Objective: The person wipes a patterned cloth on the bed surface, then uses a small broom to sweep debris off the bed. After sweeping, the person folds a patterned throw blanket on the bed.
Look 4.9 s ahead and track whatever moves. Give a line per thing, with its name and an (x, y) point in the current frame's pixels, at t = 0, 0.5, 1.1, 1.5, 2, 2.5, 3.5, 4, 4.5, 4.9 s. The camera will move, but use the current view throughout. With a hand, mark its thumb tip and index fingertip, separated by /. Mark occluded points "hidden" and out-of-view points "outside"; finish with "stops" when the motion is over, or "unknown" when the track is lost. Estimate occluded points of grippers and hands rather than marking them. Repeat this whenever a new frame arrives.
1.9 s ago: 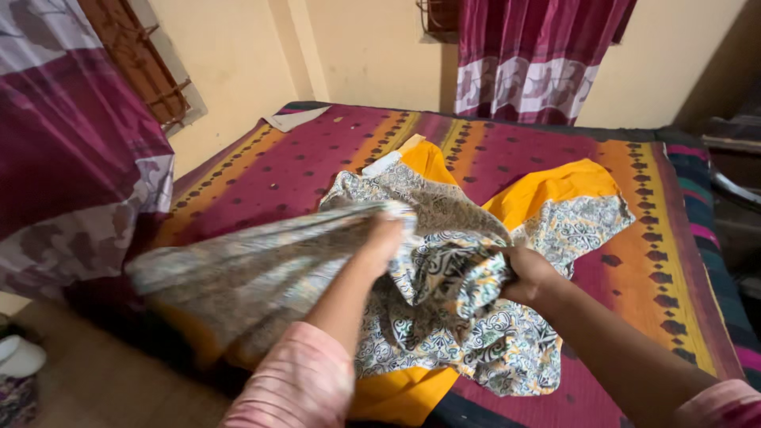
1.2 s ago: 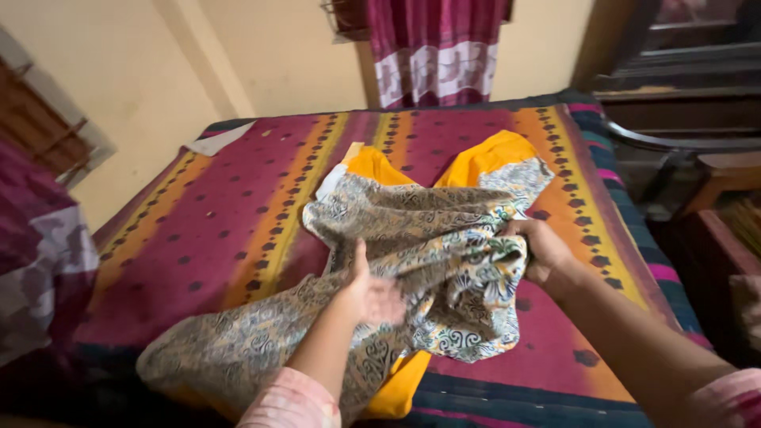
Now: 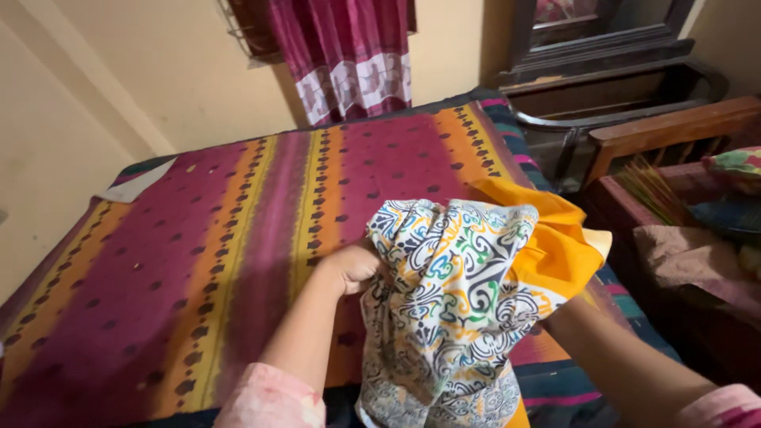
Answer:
white patterned bedsheet with orange border: (458, 285) (466, 294) (440, 302) (434, 297) (388, 355) (294, 410) outside (314, 373) stops
left hand: (400, 278)/(415, 252) (366, 283)/(419, 289) (410, 274)/(405, 255) (444, 315)/(435, 286) outside/(347, 421) outside outside (425, 407)/(433, 419) (530, 336)/(533, 346) (547, 283)/(545, 283)
right hand: (508, 226)/(493, 219) (504, 281)/(487, 270) (514, 344)/(514, 341) (547, 321)/(517, 308) outside outside outside (497, 422)/(491, 413) (596, 355)/(591, 356) (596, 290)/(594, 292)

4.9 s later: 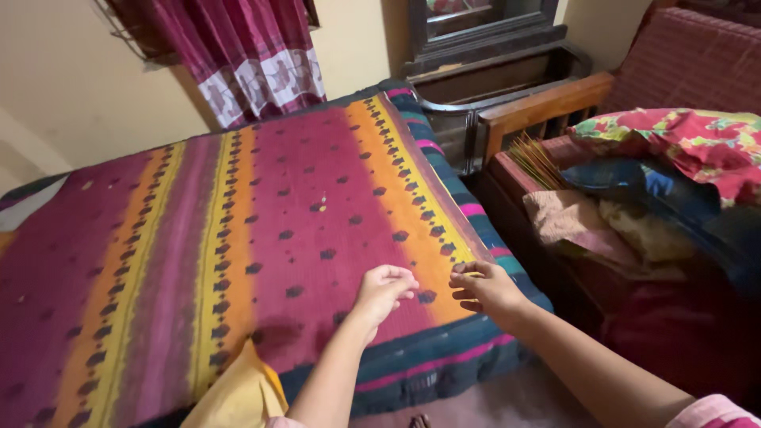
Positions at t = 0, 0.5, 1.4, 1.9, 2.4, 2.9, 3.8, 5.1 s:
yellow stick hand broom: (537, 165) (537, 165) (537, 165) (537, 165) (537, 165) (537, 165) (537, 165) (568, 142)
left hand: (410, 278)/(411, 277) (432, 272)/(419, 253) (463, 262)/(448, 249) (492, 295)/(478, 249) (488, 297)/(497, 269) (516, 224)/(500, 215) (588, 147)/(577, 150) (599, 150)/(568, 159)
right hand: (455, 275)/(456, 276) (458, 256)/(469, 246) (507, 290)/(533, 274) (515, 259)/(516, 262) (545, 259)/(539, 243) (537, 232)/(530, 209) (609, 154)/(619, 140) (615, 150)/(625, 141)

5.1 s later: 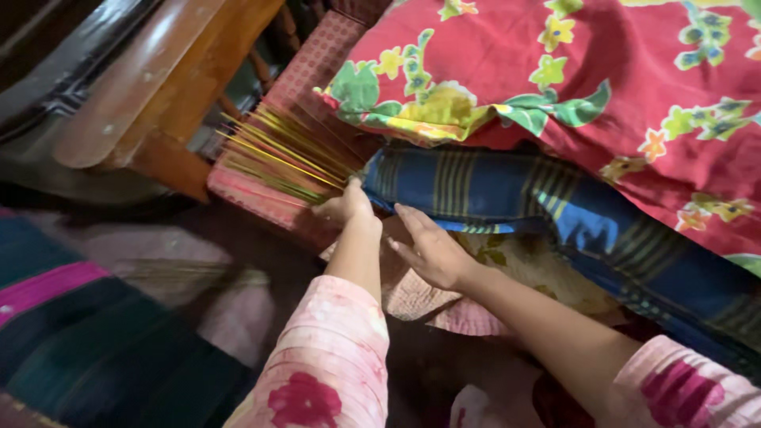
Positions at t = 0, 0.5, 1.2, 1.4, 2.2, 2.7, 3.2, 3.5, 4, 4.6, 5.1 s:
yellow stick hand broom: (300, 164) (280, 182) (239, 288) (195, 326) outside outside outside outside outside outside outside
left hand: (359, 176)/(320, 205) (345, 189)/(352, 202) (285, 292)/(287, 284) (232, 344)/(236, 341) outside outside outside outside outside outside outside
right hand: (392, 244)/(398, 201) (395, 238)/(399, 199) (375, 319)/(361, 229) (383, 320)/(352, 264) outside outside outside outside outside outside outside

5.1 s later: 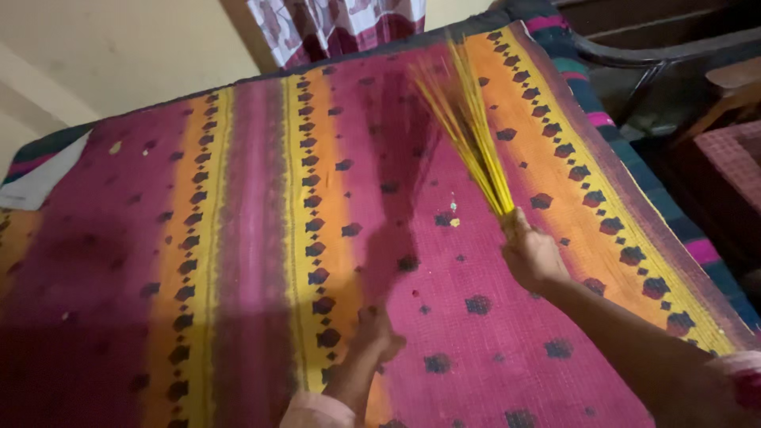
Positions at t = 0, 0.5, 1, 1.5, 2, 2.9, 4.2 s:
yellow stick hand broom: (478, 155) (460, 134) (389, 182) (476, 128) (368, 156) (330, 162) (406, 306)
left hand: (406, 334)/(379, 293) (396, 233)/(372, 192) (377, 191)/(350, 164) (435, 182)/(405, 191) (414, 199)/(406, 203) (370, 199)/(373, 213) (428, 366)/(423, 379)
right hand: (514, 242)/(518, 205) (496, 240)/(506, 200) (451, 269)/(428, 239) (469, 212)/(482, 182) (419, 235)/(419, 216) (365, 235)/(363, 191) outside/(434, 416)

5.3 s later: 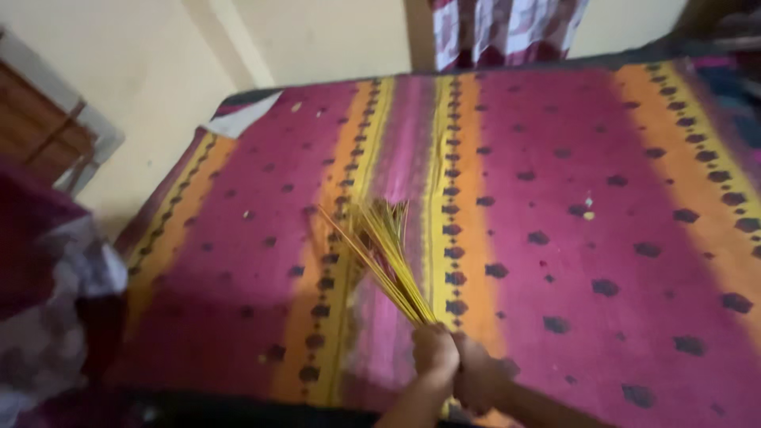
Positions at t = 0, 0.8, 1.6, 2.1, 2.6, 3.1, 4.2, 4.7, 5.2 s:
yellow stick hand broom: (396, 273) (446, 203) (393, 126) (345, 146) (254, 127) (323, 164) (291, 122) (194, 94) (198, 144)
left hand: (437, 321)/(433, 336) (434, 247)/(427, 261) (404, 178)/(407, 193) (341, 190)/(341, 204) (271, 177)/(279, 191) (320, 206)/(319, 221) (290, 166)/(289, 180) (231, 130)/(241, 144) (235, 175)/(238, 186)
right hand: (442, 369)/(439, 349) (398, 274)/(426, 256) (382, 225)/(413, 182) (306, 208)/(326, 192) (245, 207)/(260, 169) (279, 211)/(306, 196) (249, 172)/(271, 157) (213, 139)/(206, 110) (205, 183)/(211, 182)

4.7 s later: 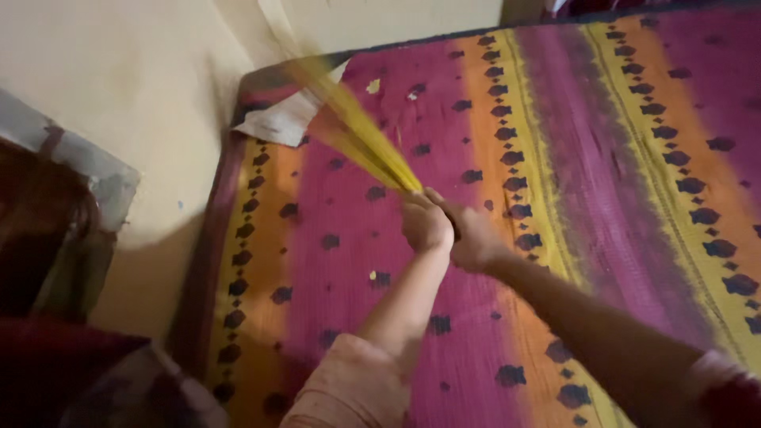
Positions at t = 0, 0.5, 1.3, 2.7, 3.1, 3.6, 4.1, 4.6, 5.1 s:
yellow stick hand broom: (369, 143) (381, 225) (526, 344) (279, 350) (421, 241) (411, 197) (339, 161) (289, 143) (262, 152)
left hand: (418, 192)/(423, 204) (427, 260)/(425, 272) (536, 417)/(527, 423) outside/(327, 421) (418, 314)/(410, 314) (395, 263)/(380, 245) (335, 223)/(321, 216) (323, 203)/(307, 200) (298, 197)/(287, 202)
right hand: (431, 234)/(420, 186) (441, 322)/(430, 304) outside outside (369, 397)/(418, 339) (346, 293)/(361, 254) (297, 241)/(297, 228) (294, 238)/(305, 205) (265, 225)/(271, 229)

